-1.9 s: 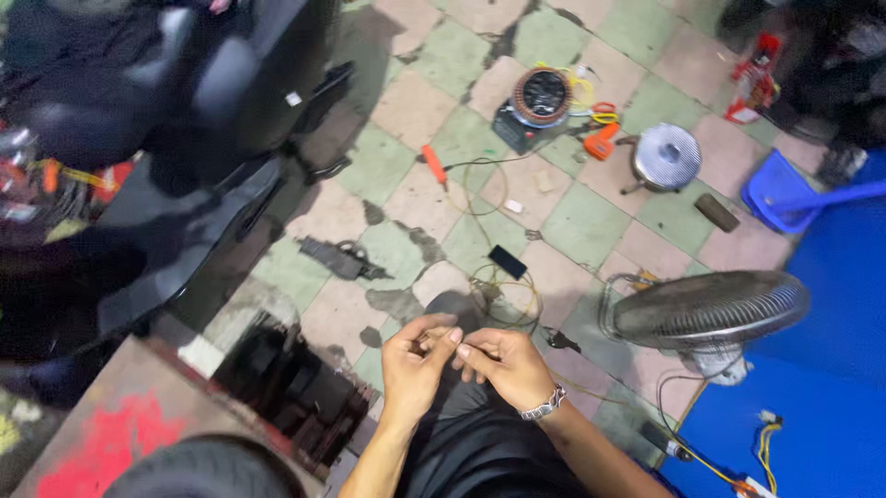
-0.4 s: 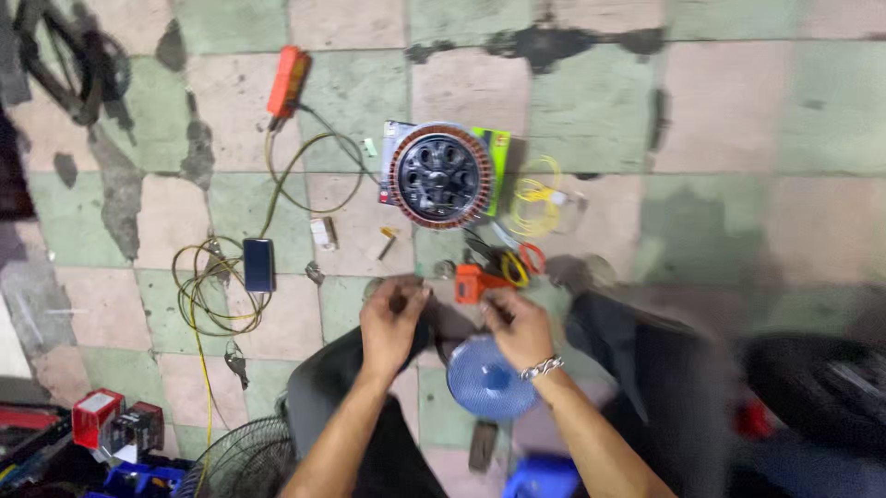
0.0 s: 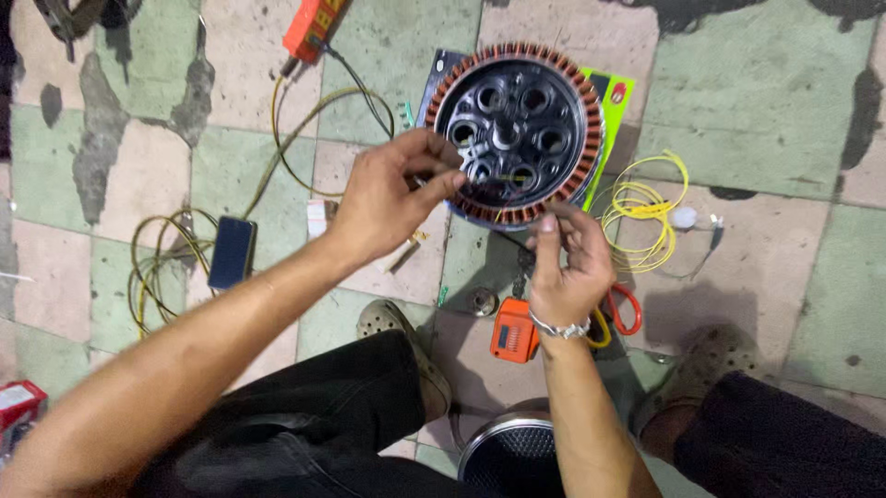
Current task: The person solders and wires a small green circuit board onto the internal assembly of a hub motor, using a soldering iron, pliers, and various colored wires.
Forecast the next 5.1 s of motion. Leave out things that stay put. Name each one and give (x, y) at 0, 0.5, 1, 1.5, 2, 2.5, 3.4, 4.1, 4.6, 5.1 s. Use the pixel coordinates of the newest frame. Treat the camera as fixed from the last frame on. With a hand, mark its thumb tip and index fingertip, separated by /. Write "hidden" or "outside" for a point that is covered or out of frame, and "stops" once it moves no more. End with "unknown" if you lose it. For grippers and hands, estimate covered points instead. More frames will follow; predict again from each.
left hand: (461, 177)/(451, 164) (471, 224)/(463, 210) (472, 224)/(463, 208) (471, 227)/(467, 211) (482, 236)/(482, 216) (485, 237)/(483, 213) (459, 245)/(455, 223) (411, 309)/(408, 295) (420, 297)/(419, 290) (424, 264)/(426, 258)
right hand: (549, 220)/(551, 208) (491, 245)/(497, 232) (486, 240)/(490, 232) (486, 243)/(492, 234) (499, 245)/(502, 236) (522, 239)/(520, 234) (524, 249)/(523, 243) (510, 317)/(515, 305) (488, 316)/(492, 308) (521, 297)/(523, 288)

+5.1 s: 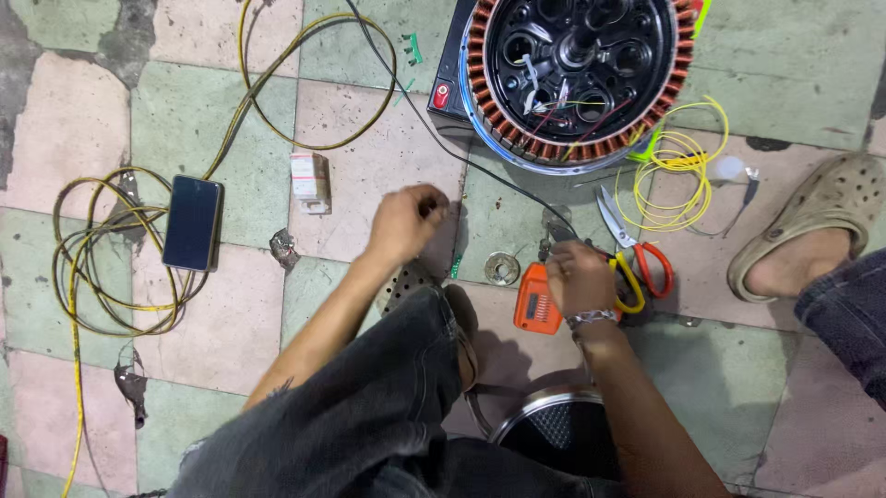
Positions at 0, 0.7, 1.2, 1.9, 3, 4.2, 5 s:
scissors with yellow and red handles: (631, 253) (627, 255) (642, 281) (707, 266) stops
short yellow wire sleeve: hidden hidden hidden hidden hidden (587, 150) (571, 144)
left hand: (442, 211)/(444, 203) (552, 225)/(550, 219) (568, 262)/(579, 246) (564, 269)/(563, 262) (493, 234)/(490, 207) (536, 165)/(537, 137) (535, 165)/(535, 137)
right hand: (550, 261)/(553, 250) (622, 287)/(648, 257) (630, 309)/(642, 286) (678, 295)/(706, 276) (667, 289)/(673, 287) (604, 160)/(603, 142) (576, 154)/(583, 137)

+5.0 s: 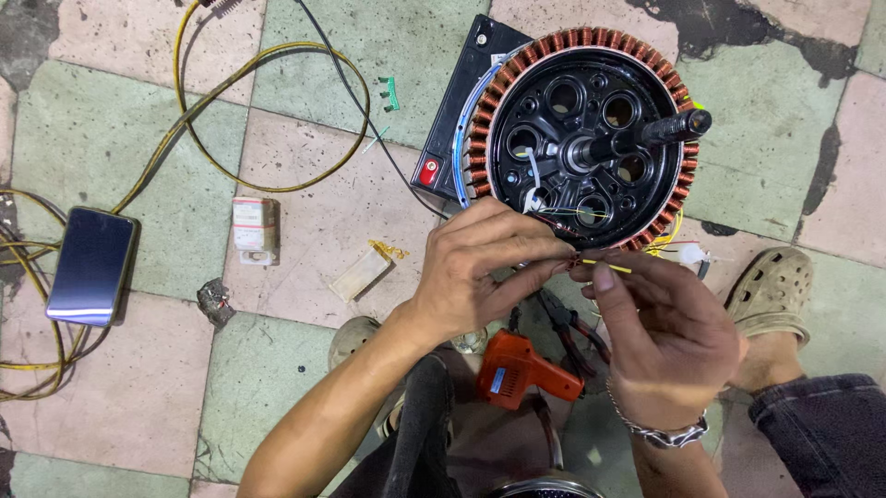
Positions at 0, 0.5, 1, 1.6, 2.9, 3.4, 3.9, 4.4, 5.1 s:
short yellow wire sleeve: (606, 266) (604, 264) (582, 257) (544, 234) (531, 240) stops
left hand: (555, 268)/(566, 247) (557, 269)/(565, 247) (546, 262)/(559, 234) (478, 232)/(483, 204) (472, 225)/(476, 204) (471, 227)/(477, 204) (468, 230)/(472, 213) (485, 299)/(485, 288) (503, 277)/(525, 249)
right hand: (606, 272)/(611, 251) (606, 270)/(609, 254) (583, 264)/(593, 245) (542, 240)/(553, 227) (527, 249)/(538, 234) (520, 250)/(534, 232) (564, 298)/(573, 292) (540, 311)/(549, 308) (541, 307)/(546, 301)

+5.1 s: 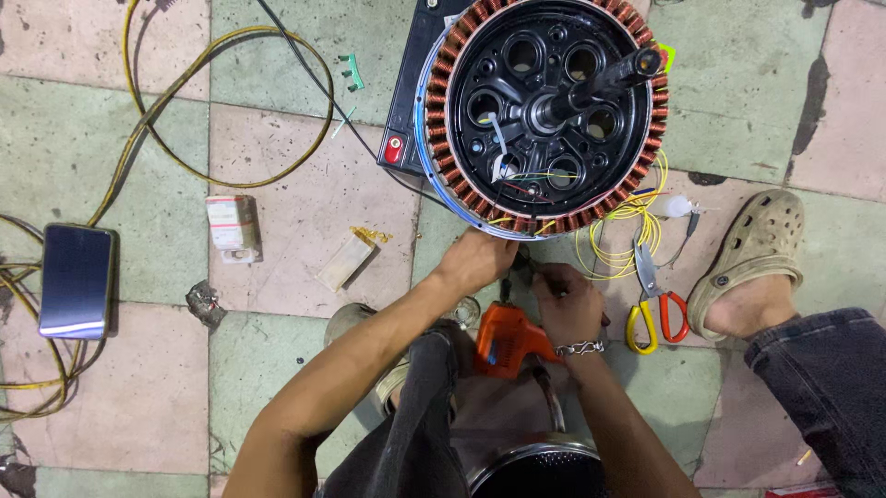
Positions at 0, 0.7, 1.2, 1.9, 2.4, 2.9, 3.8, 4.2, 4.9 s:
short yellow wire sleeve: hidden hidden (622, 251) (546, 180) (530, 185) (529, 185) (509, 203) hidden hidden
left hand: (497, 250)/(518, 219) (493, 284)/(505, 264) (500, 190)/(492, 167) (510, 204)/(512, 185) (514, 204)/(514, 184) (514, 202)/(514, 183) (494, 219)/(492, 203) (497, 211)/(493, 196) (499, 217)/(494, 208)
right hand: (538, 278)/(543, 271) (525, 277)/(524, 271) (651, 242)/(642, 241) (570, 169)/(576, 169) (546, 176)/(553, 168) (545, 175)/(554, 165) (519, 184)/(527, 171) (513, 177)/(530, 171) (520, 175)/(537, 168)

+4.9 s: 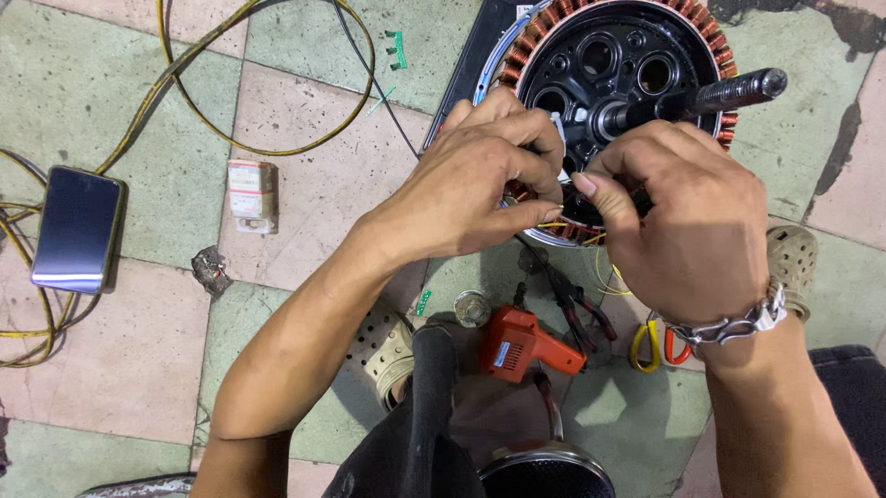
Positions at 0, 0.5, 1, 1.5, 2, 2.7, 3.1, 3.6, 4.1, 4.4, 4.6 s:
long-nose pliers with red and black handles: (569, 297) (569, 297) (569, 297) (569, 297) (569, 297) (569, 297) (569, 297) (564, 299) (623, 319) (695, 318) (693, 334)
short yellow wire sleeve: hidden (558, 214) (562, 206) (461, 259) hidden hidden hidden hidden hidden hidden hidden
left hand: (553, 221)/(547, 211) (546, 233)/(548, 219) (556, 225)/(548, 214) (460, 267)/(456, 260) (517, 244)/(522, 215) (547, 227)/(545, 214) (556, 218)/(545, 206) (548, 220)/(552, 203) (547, 215)/(548, 197) (550, 261)/(547, 239) (542, 259)/(551, 230)
right hand: (586, 180)/(605, 176) (582, 174)/(605, 180) (626, 175)/(639, 157) (578, 245)/(603, 216) (563, 237)/(573, 225) (571, 253)/(584, 241) (566, 322)/(586, 293) (559, 333)/(569, 313) (585, 376)/(569, 392) (678, 351)/(680, 345) (699, 370)/(700, 367)

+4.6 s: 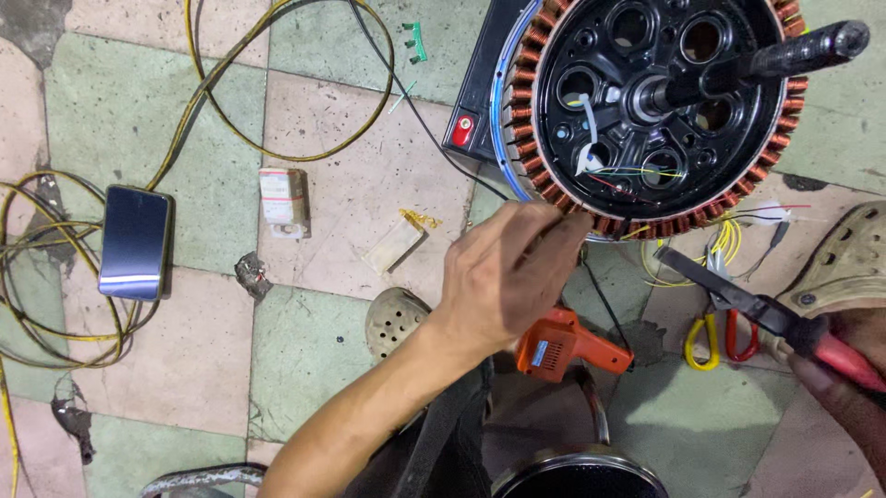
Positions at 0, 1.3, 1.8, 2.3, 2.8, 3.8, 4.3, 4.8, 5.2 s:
long-nose pliers with red and black handles: (775, 318) (691, 252) (695, 241) (691, 254) (678, 258) (674, 272) (690, 285) (725, 272) (690, 356)
left hand: (579, 241)/(586, 210) (583, 215)/(587, 203) (589, 218)/(591, 201) (586, 224)/(593, 210) (580, 221)/(587, 209) (582, 226)/(588, 213) (560, 207)/(568, 186) (541, 227)/(545, 201) (559, 228)/(559, 205)
right hand: (784, 355)/(786, 351) (704, 275)/(737, 306) (716, 258)/(720, 280) (718, 270)/(726, 292) (707, 263)/(706, 276) (713, 302)/(709, 315) (746, 330)/(742, 325) (763, 328)/(761, 318) (717, 386)/(711, 358)

